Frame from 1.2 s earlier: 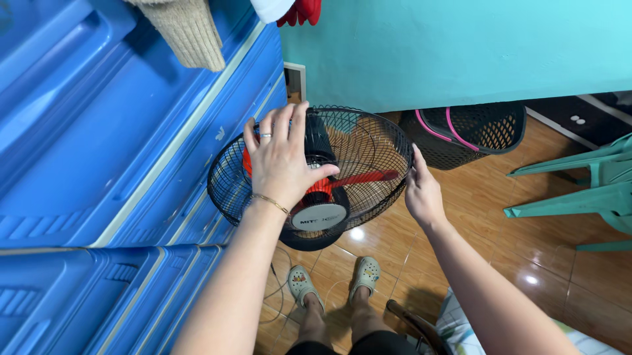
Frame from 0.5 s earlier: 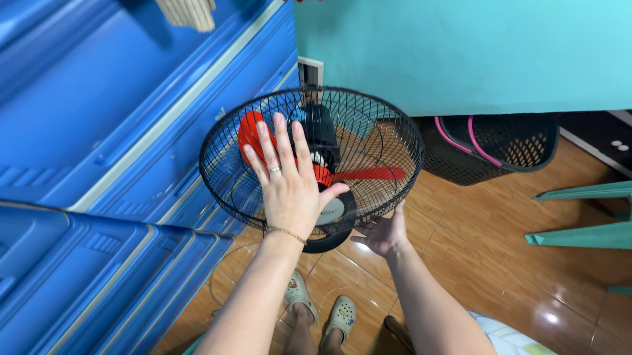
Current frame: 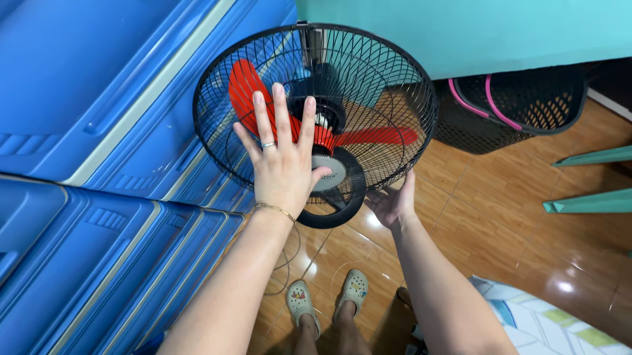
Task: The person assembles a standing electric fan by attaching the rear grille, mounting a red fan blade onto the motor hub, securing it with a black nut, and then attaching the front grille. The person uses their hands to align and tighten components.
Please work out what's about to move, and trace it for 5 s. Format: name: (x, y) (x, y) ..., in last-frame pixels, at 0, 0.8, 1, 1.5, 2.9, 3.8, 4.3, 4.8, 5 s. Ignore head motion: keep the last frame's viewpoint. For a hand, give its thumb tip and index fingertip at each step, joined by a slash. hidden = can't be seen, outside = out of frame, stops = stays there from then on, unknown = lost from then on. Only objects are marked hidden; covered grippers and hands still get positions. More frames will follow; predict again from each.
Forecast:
black standing fan with red blades: (320, 140) (321, 139) (329, 139) (289, 182) (309, 165) (327, 142) (372, 108) (366, 106) (356, 109)
left hand: (332, 176)/(310, 100) (335, 176)/(314, 106) (307, 160)/(271, 115) (267, 192)/(237, 164) (247, 207)/(254, 199) (240, 134)/(227, 116) (286, 99)/(274, 81) (308, 111)/(278, 80) (332, 143)/(322, 94)
right hand: (412, 167)/(380, 187) (410, 180)/(392, 181) (421, 179)/(408, 177) (260, 142)/(259, 63) (276, 150)/(295, 55) (409, 166)/(449, 123) (451, 139)/(495, 98) (446, 141)/(496, 101) (431, 155)/(480, 117)

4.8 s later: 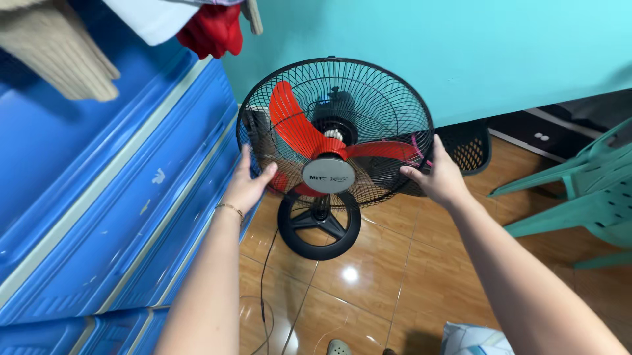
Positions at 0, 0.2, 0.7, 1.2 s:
black standing fan with red blades: (330, 152) (321, 155) (312, 207) (312, 207)
left hand: (278, 165)/(246, 141) (305, 189)/(289, 147) (274, 274)/(275, 233) (295, 328)/(267, 280)
right hand: (405, 169)/(435, 130) (395, 184)/(426, 145) (356, 297)/(364, 245) (332, 346)/(337, 292)

